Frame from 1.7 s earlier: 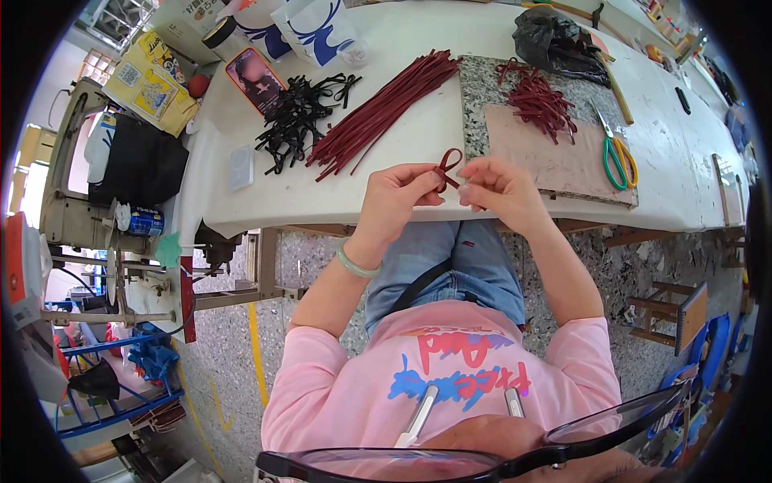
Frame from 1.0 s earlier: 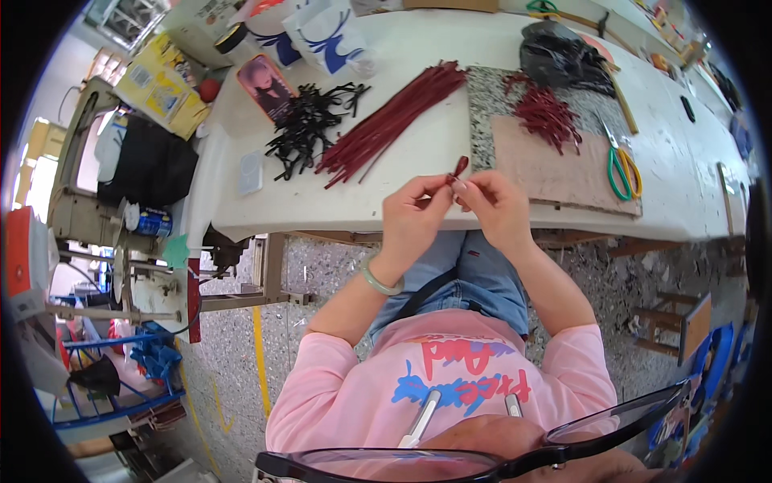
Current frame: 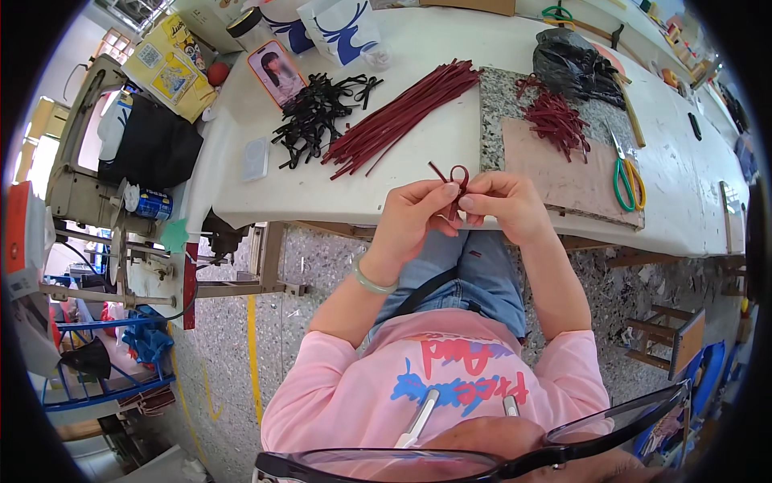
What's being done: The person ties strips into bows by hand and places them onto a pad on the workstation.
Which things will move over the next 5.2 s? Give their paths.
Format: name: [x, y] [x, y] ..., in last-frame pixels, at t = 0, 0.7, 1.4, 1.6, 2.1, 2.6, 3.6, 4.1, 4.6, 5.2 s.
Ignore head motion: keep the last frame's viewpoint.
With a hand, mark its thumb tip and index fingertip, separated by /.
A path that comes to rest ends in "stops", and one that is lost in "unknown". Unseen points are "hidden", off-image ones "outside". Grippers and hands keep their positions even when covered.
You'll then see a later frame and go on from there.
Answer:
dark red ribbon strip: [457, 190] [461, 190] [463, 241] [464, 220] [455, 210] [458, 217] [453, 206] [453, 196] [453, 200] [460, 213]
left hand: [451, 189]/[460, 192] [430, 187]/[437, 193] [455, 247]/[454, 245] [453, 223]/[458, 220] [445, 217]/[449, 219] [439, 214]/[441, 213] [449, 213]/[452, 205] [444, 199]/[446, 202] [458, 208]/[463, 205] [453, 216]/[455, 220]
right hand: [468, 198]/[466, 199] [481, 190]/[475, 192] [472, 233]/[473, 241] [474, 213]/[472, 222] [468, 214]/[467, 213] [474, 213]/[473, 218] [475, 219]/[464, 207] [486, 194]/[474, 196] [474, 216]/[470, 219] [477, 203]/[471, 210]

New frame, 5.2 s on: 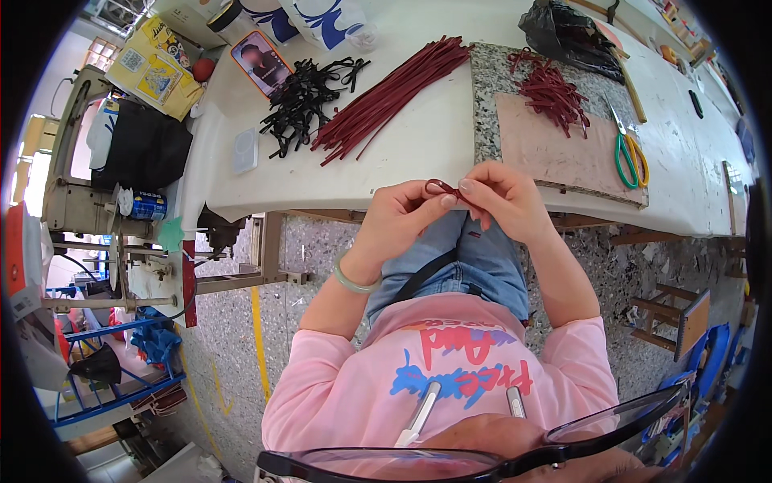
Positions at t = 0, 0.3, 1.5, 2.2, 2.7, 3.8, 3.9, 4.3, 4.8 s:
dark red ribbon strip: [454, 193] [450, 198] [448, 176] hidden hidden hidden hidden hidden hidden
dark red ribbon strip: hidden hidden hidden hidden [457, 133] [453, 166] [455, 168] [471, 189] [459, 163]
left hand: [446, 197]/[449, 201] [436, 202]/[435, 213] [430, 183]/[436, 186] [404, 95]/[400, 92] [453, 141]/[454, 141] [447, 179]/[451, 164] [445, 174]/[450, 164] [463, 193]/[466, 194] [446, 168]/[453, 161]
right hand: [470, 181]/[465, 189] [467, 187]/[465, 200] [490, 161]/[472, 169] [526, 137]/[531, 121] [472, 133]/[467, 117] [472, 177]/[472, 174] [473, 180]/[473, 177] [497, 172]/[488, 163] [470, 173]/[465, 164]

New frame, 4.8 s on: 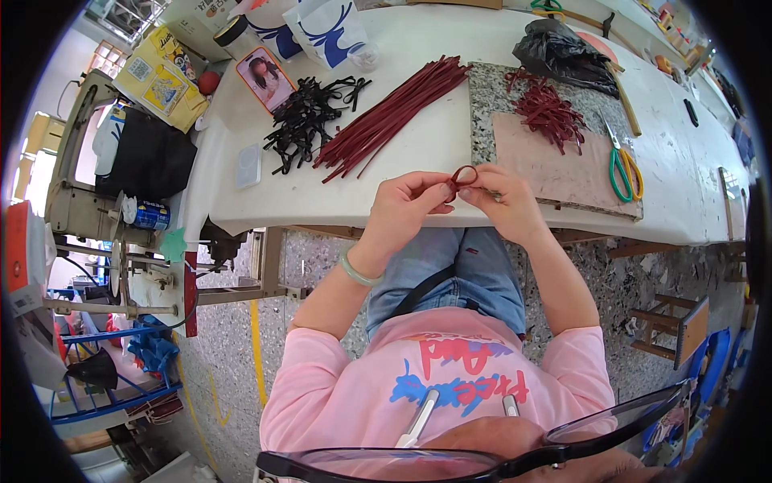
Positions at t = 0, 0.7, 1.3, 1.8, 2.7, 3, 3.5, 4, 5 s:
dark red ribbon strip: [457, 181] [452, 172] [455, 195] [447, 180] [463, 204] [457, 234] [454, 244] [448, 228] [445, 235]
left hand: [445, 187]/[451, 179] [441, 179]/[447, 169] [456, 203]/[459, 192] [438, 189]/[447, 183] [438, 205]/[444, 203] [453, 251]/[456, 234] [442, 240]/[438, 243] [440, 236]/[442, 241] [442, 243]/[445, 222]
right hand: [468, 191]/[463, 183] [458, 186]/[459, 190] [462, 189]/[459, 178] [459, 194]/[453, 189] [482, 206]/[481, 207] [469, 242]/[474, 237] [467, 240]/[464, 241] [459, 236]/[462, 229] [451, 235]/[453, 238]

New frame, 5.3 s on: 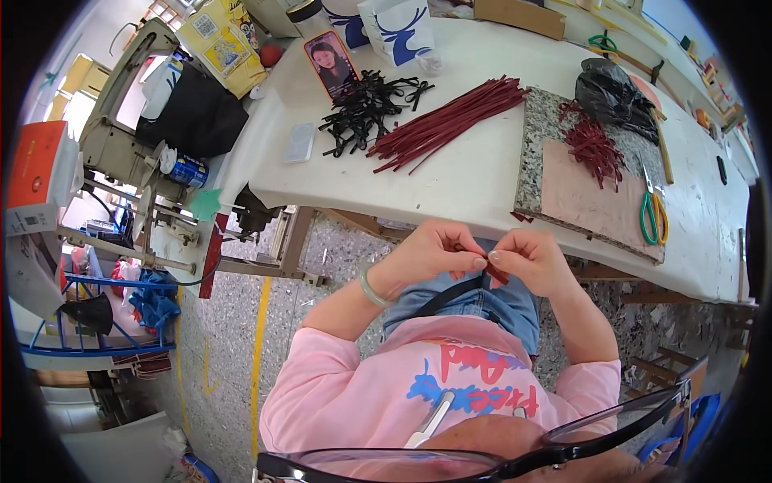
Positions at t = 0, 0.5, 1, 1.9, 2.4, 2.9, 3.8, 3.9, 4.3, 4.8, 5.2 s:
dark red ribbon strip: [490, 264] [485, 244] [489, 261] [499, 215] [499, 231] [497, 235] [505, 209] [506, 205] [594, 152] [559, 131] [559, 131]
dark red ribbon strip: hidden hidden hidden hidden hidden hidden hidden hidden hidden [459, 125] [480, 181]
left hand: [479, 268]/[479, 262] [469, 250]/[471, 244] [470, 245]/[479, 254] [489, 219]/[488, 220] [475, 220]/[487, 223] [468, 221]/[486, 225] [490, 215]/[492, 214] [491, 210]/[492, 206] [458, 134]/[456, 126] [460, 130]/[456, 126] [466, 181]/[465, 175]
right hand: [494, 254]/[495, 263] [503, 247]/[500, 246] [493, 277]/[496, 263] [520, 221]/[519, 206] [499, 247]/[499, 231] [502, 253]/[499, 237] [531, 203]/[516, 210] [532, 200]/[519, 206] [601, 156]/[609, 152] [527, 171]/[527, 158] [504, 196]/[501, 189]

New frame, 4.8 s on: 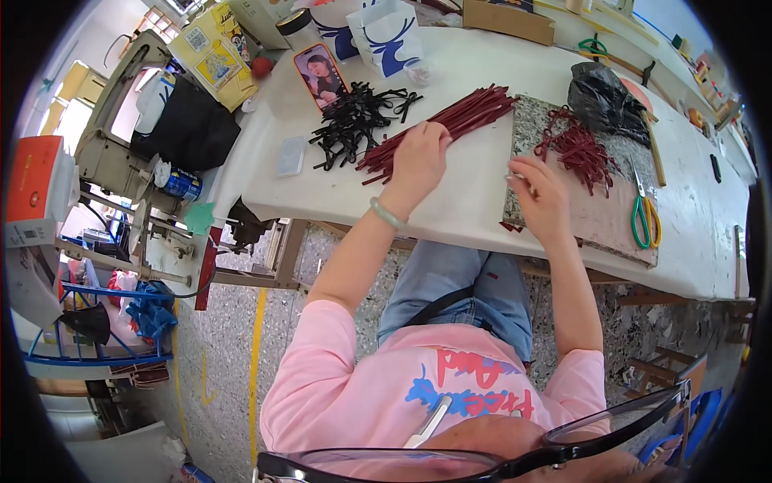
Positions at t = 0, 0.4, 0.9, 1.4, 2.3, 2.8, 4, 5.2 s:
dark red ribbon strip: [446, 136] [467, 193] [495, 216] [476, 204] [488, 209] [482, 206] [479, 214] [477, 243]
left hand: [447, 141]/[444, 137] [452, 193]/[452, 187] [490, 236]/[492, 227] [468, 218]/[475, 201] [474, 214]/[479, 210] [471, 207]/[481, 205] [474, 232]/[484, 228] [461, 237]/[462, 241]
right hand: [515, 180]/[515, 168] [491, 207]/[488, 200] [502, 222]/[497, 201] [495, 226]/[491, 221] [492, 221]/[488, 212] [497, 230]/[490, 220] [488, 223]/[486, 204] [496, 251]/[497, 252]

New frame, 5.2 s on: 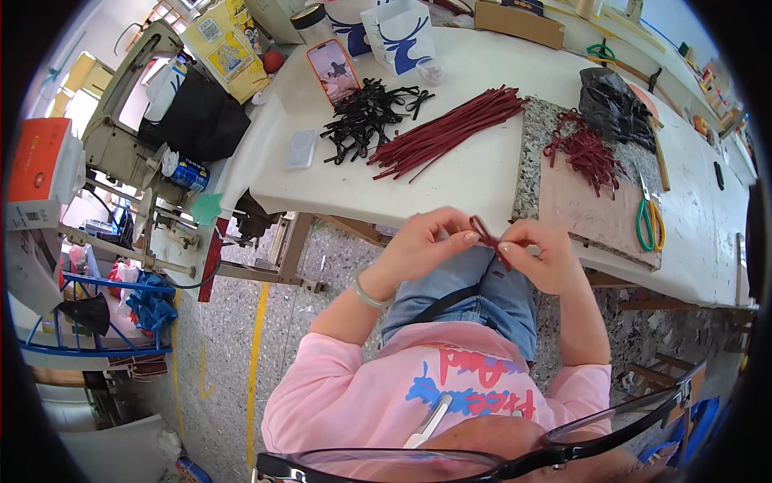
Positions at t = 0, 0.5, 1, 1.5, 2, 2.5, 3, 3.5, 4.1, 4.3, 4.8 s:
dark red ribbon strip: [489, 239] [485, 259] [482, 263] [481, 262] [468, 245] [472, 235] [478, 221] [475, 248] [480, 230] [481, 232] [480, 246]
left hand: [473, 233]/[473, 237] [480, 269]/[482, 258] [477, 273]/[480, 267] [469, 260]/[469, 259] [468, 254]/[470, 256] [459, 244]/[460, 246] [462, 226]/[470, 223] [474, 251]/[476, 247] [461, 227]/[464, 234] [463, 229]/[468, 233] [448, 232]/[475, 232]
right hand: [507, 248]/[508, 249] [495, 267]/[497, 261] [489, 272]/[490, 268] [490, 260]/[486, 259] [486, 250]/[484, 243] [490, 229]/[483, 239] [494, 218]/[486, 225] [487, 245]/[486, 250] [499, 226]/[493, 231] [488, 241]/[487, 227] [483, 258]/[487, 243]

